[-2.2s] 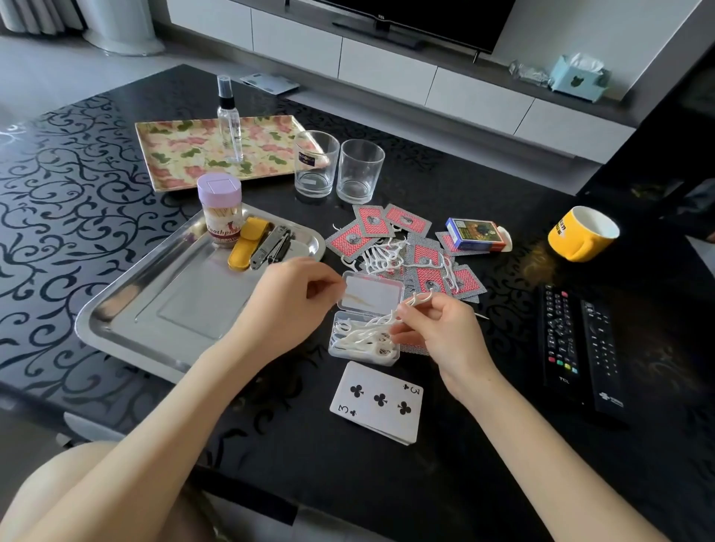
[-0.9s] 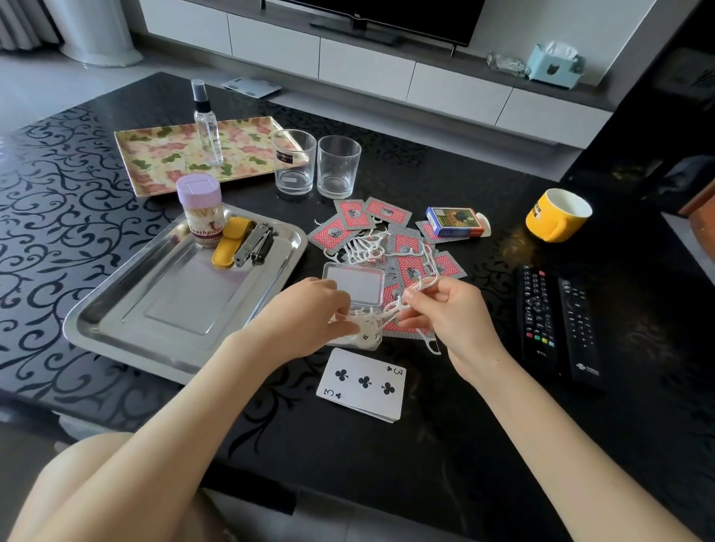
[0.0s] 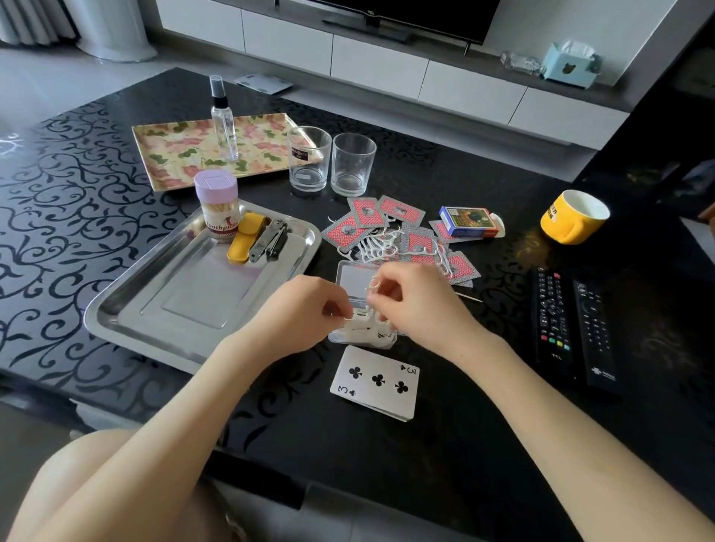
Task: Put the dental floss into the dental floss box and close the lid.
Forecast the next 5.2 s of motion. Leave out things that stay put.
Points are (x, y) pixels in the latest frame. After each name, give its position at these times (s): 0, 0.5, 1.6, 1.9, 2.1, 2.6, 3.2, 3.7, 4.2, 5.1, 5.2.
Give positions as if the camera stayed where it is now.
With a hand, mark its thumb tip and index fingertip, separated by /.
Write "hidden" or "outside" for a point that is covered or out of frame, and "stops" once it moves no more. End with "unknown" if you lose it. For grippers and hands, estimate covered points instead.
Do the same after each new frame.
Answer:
bunch of white floss picks: (369, 300) (354, 309) (353, 323) hidden hidden hidden hidden hidden hidden hidden hidden
white floss pick: hidden hidden hidden (337, 325) (317, 321) (348, 286) (356, 309) hidden hidden hidden hidden
white floss pick: hidden (400, 353) (400, 353) (400, 353) (400, 353) (400, 353) (400, 353) (418, 355) (378, 316) hidden hidden
left hand: (340, 312)/(352, 313) (336, 315)/(346, 303) (341, 312)/(323, 315) (324, 327)/(325, 328) (301, 321)/(306, 324) (329, 290)/(333, 292) (348, 300)/(348, 301) (341, 303)/(347, 303) (341, 301)/(346, 301) (334, 306)/(349, 305) (328, 297)/(344, 296)
right hand: (370, 290)/(372, 295) (366, 305)/(356, 294) (355, 310)/(350, 300) (353, 301)/(339, 301) (349, 317)/(337, 316) (347, 317)/(352, 311) (416, 320)/(409, 309) (416, 350)/(423, 347) (376, 319)/(381, 317) (410, 321)/(417, 329) (378, 320)/(384, 319)

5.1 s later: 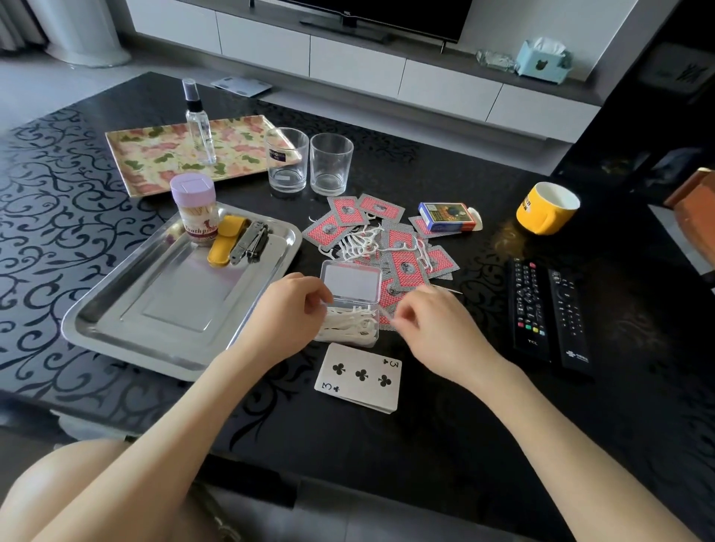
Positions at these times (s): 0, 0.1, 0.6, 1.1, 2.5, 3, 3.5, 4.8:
large bunch of white floss picks: (357, 242) (357, 242) (357, 242) (375, 222) (383, 221) (374, 269) (361, 310) (340, 308)
small bunch of white floss picks: (422, 254) (422, 254) (403, 259) (408, 247) (426, 252) (424, 259) (403, 280) (372, 281)
left hand: (315, 301)/(329, 299) (309, 293)/(324, 291) (307, 249)/(308, 256) (356, 254)/(346, 233) (363, 232)/(357, 227) (351, 281)/(353, 274) (350, 309)/(356, 293) (330, 305)/(339, 298)
right hand: (389, 312)/(396, 319) (359, 312)/(364, 311) (412, 262)/(428, 281) (413, 251)/(433, 253) (425, 250)/(431, 255) (418, 268)/(425, 276) (388, 291)/(396, 296) (363, 284)/(368, 289)

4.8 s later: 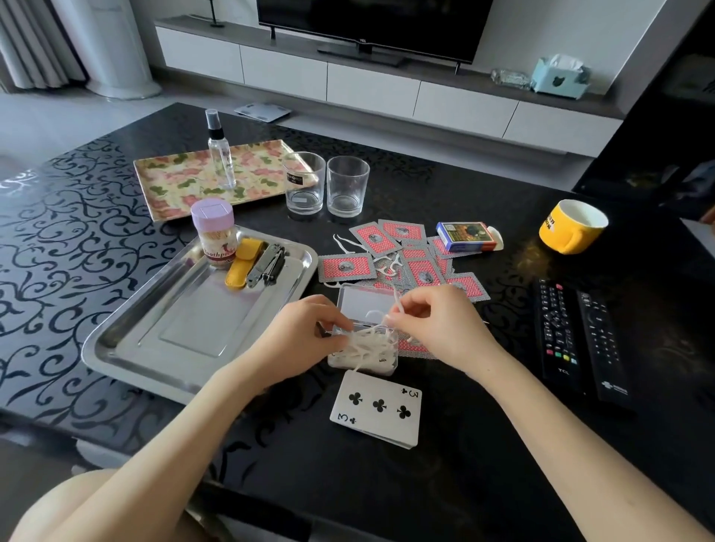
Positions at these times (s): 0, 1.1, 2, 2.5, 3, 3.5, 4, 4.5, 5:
large bunch of white floss picks: (357, 344) (358, 348) (358, 335) (358, 339) (370, 346) (365, 346) (365, 345) (374, 344) (369, 357)
left hand: (347, 335)/(357, 328) (366, 375)/(352, 314) (352, 332)/(348, 308) (334, 337)/(334, 329) (348, 347)/(347, 350) (330, 314)/(336, 309) (329, 340)/(348, 332) (356, 342)/(365, 335) (340, 341)/(336, 345)
right hand: (381, 314)/(386, 320) (364, 361)/(362, 327) (388, 319)/(384, 313) (378, 327)/(384, 333) (396, 343)/(390, 337) (392, 349)/(384, 345) (387, 351)/(384, 345) (387, 347)/(391, 350) (389, 328)/(374, 310)

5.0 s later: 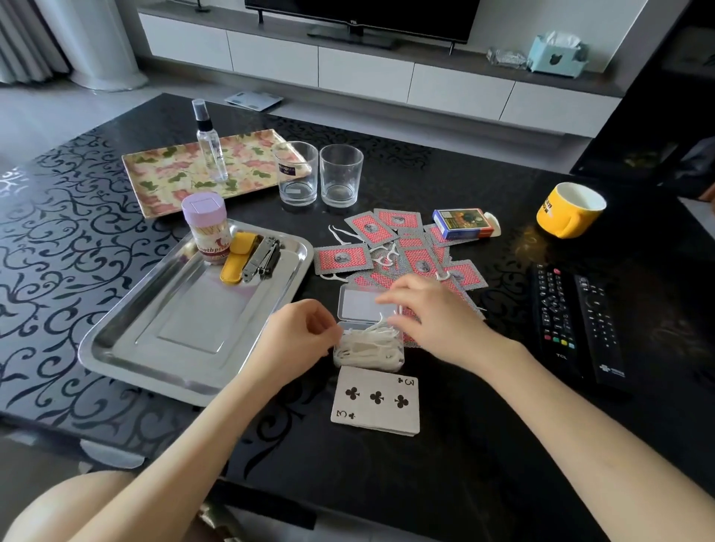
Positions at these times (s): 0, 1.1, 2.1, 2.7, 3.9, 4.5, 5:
three of hearts playing card: (343, 258) (343, 258) (343, 258) (363, 264) (395, 253) (380, 411) (390, 420)
pair of red-backed playing cards: hidden hidden (474, 318) (474, 318) (474, 318) (501, 352) (482, 313)
left hand: (339, 325)/(336, 330) (344, 339)/(340, 339) (321, 280)/(325, 282) (346, 264)/(342, 252) (378, 252)/(376, 255) (377, 378)/(376, 360) (412, 410)/(384, 372)
right hand: (388, 311)/(373, 294) (370, 319)/(369, 324) (389, 248)/(389, 248) (386, 283)/(395, 275) (387, 378)/(401, 347) (480, 359)/(511, 338) (481, 312)/(496, 299)

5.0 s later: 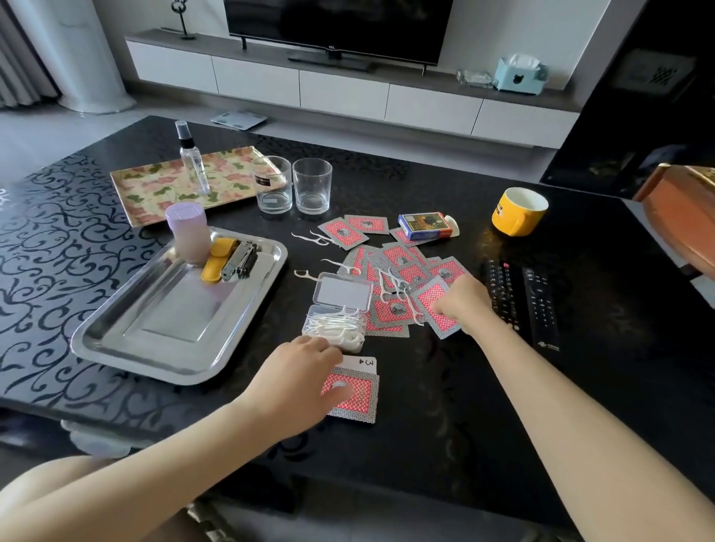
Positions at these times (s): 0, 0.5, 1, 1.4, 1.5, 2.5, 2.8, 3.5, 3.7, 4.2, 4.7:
three of hearts playing card: (346, 393) (348, 388) (340, 388) (344, 389) (342, 395) (332, 435) stops
pair of red-backed playing cards: (438, 306) (438, 306) (435, 304) (442, 309) (448, 305) (333, 392) stops
few white floss picks: (395, 291) (395, 291) (395, 291) (395, 291) (395, 291) (395, 291) (391, 299) (393, 290) (389, 281) (322, 314) hidden
white floss pick: (306, 275) (306, 275) (306, 275) (306, 275) (306, 275) (306, 275) (307, 271) (309, 263) (316, 264) (303, 266) (288, 271)
left hand: (366, 384)/(346, 357) (345, 393)/(347, 382) (347, 356)/(351, 349) (353, 361)/(356, 338) (352, 366)/(352, 347) (315, 319)/(312, 317) (338, 275)/(333, 263) (297, 264)/(312, 267) (303, 264)/(316, 267) (290, 268)/(305, 267) (285, 284)/(296, 278)
right hand: (438, 305)/(452, 294) (441, 307)/(452, 299) (439, 303)/(458, 293) (439, 310)/(464, 285) (450, 306)/(467, 292) (406, 319)/(413, 322) (396, 315)/(419, 312) (387, 285)/(403, 278) (395, 285)/(402, 284) (315, 304)/(318, 301) (359, 260)/(360, 262)

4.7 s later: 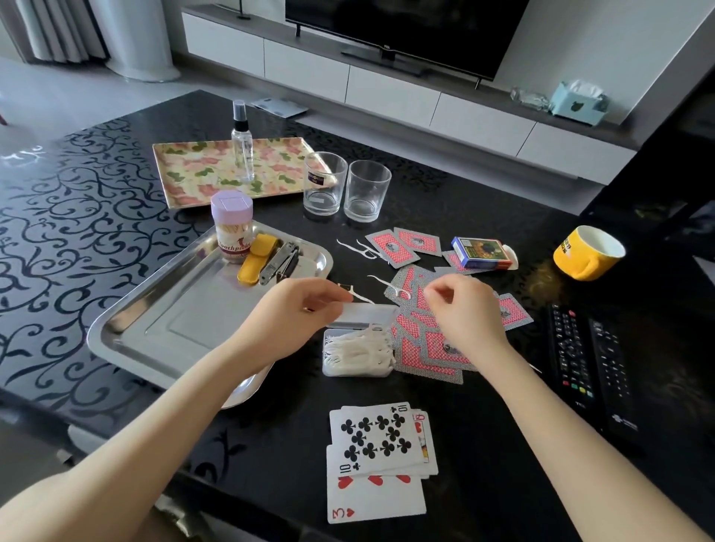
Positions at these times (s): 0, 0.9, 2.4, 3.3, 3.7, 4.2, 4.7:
clear plastic floss box: (360, 339) (360, 339) (345, 332) (355, 330) (358, 332) (354, 333) (354, 338)
pair of white floss picks: (361, 249) (358, 242) (345, 327) (367, 331) (368, 336) (352, 318) hidden
left hand: (343, 304)/(357, 299) (340, 289)/(355, 285) (328, 326)/(346, 275) (315, 319)/(347, 271) (333, 329)/(350, 277) (327, 308)/(350, 279) (324, 310)/(354, 295)
right hand: (424, 286)/(423, 287) (371, 250)/(372, 253) (355, 313)/(338, 311) (387, 331)/(381, 328) (391, 326)/(382, 327) (369, 304)/(360, 294) (385, 347)/(381, 345)

